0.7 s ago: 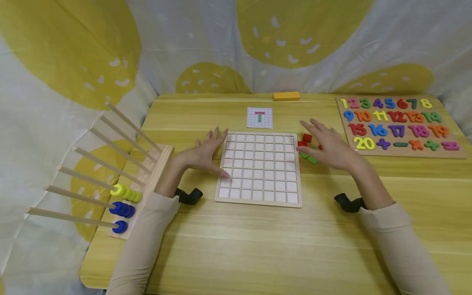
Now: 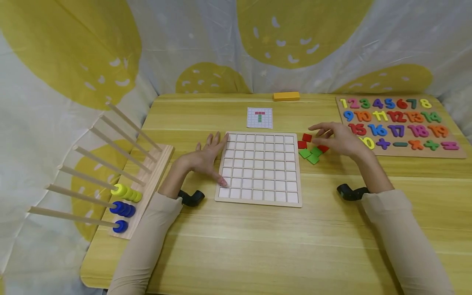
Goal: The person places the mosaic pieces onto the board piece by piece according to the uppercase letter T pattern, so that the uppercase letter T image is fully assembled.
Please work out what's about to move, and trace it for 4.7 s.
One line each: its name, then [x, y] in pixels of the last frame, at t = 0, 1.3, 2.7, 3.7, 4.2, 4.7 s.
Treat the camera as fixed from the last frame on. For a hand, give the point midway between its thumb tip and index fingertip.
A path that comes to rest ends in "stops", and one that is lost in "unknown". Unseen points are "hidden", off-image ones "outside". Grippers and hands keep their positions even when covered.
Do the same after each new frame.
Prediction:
red square mosaic tile: [307, 138] [307, 138] [288, 138] [269, 146] stops
right hand: [306, 135] [304, 138] [286, 138] [267, 147] stops

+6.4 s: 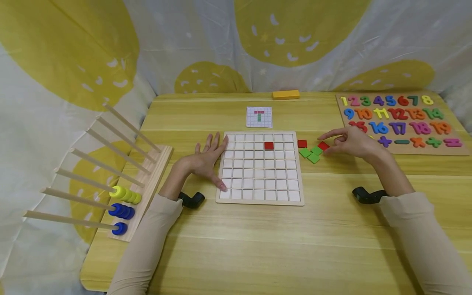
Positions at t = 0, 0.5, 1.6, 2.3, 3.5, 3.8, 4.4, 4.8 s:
red square mosaic tile: [323, 146] [324, 147] [325, 151] [320, 143] [261, 145] stops
right hand: [317, 146] [321, 147] [323, 151] [318, 144] [259, 147] [257, 147] stops

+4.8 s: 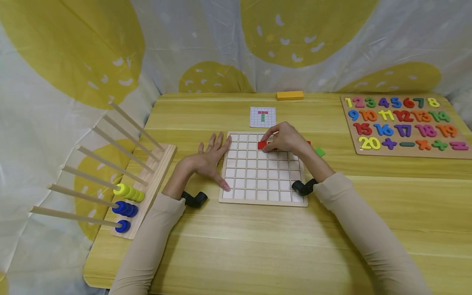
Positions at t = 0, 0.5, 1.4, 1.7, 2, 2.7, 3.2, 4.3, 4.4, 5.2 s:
red square mosaic tile: [309, 143] [309, 143] [309, 143] [309, 143] [306, 145] [308, 143] [307, 143] [288, 136] [280, 137] [253, 144]
right hand: [259, 147] [261, 145] [305, 141] [306, 143] [305, 143] [305, 143] [304, 143] [285, 138] [276, 139] [250, 145]

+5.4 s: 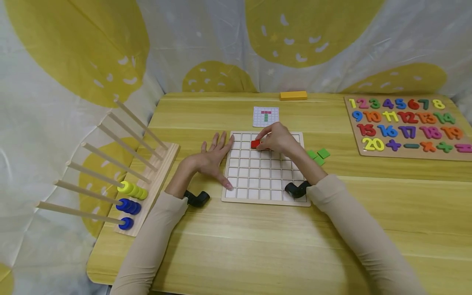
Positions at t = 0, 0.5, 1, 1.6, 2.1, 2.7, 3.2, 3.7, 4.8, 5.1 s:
right hand: [252, 146] [252, 146] [252, 146] [258, 143] [296, 141] [322, 150] stops

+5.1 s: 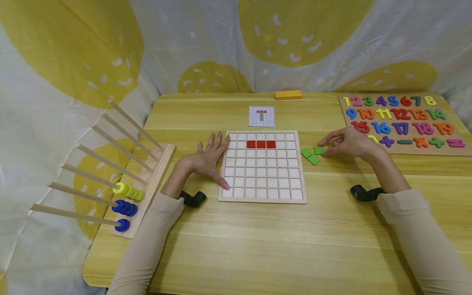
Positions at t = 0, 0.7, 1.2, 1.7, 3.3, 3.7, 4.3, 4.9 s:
green square mosaic tile: [319, 150] [319, 149] [304, 142] [278, 145] [261, 152] stops
right hand: [317, 150] [317, 150] [301, 143] [274, 147] [258, 155] [258, 155] [264, 149] [295, 146]

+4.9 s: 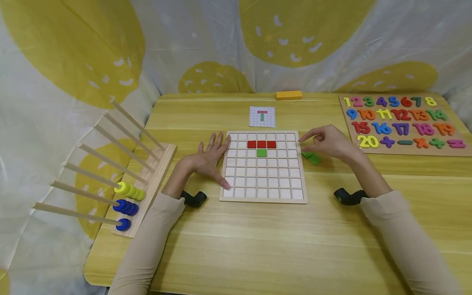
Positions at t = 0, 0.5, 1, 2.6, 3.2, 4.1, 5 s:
green square mosaic tile: [315, 159] [315, 159] [314, 159] [319, 156] [319, 156] [291, 149] [263, 161]
right hand: [296, 146] [309, 156] [311, 160] [317, 157] [318, 157] [288, 149] [261, 163]

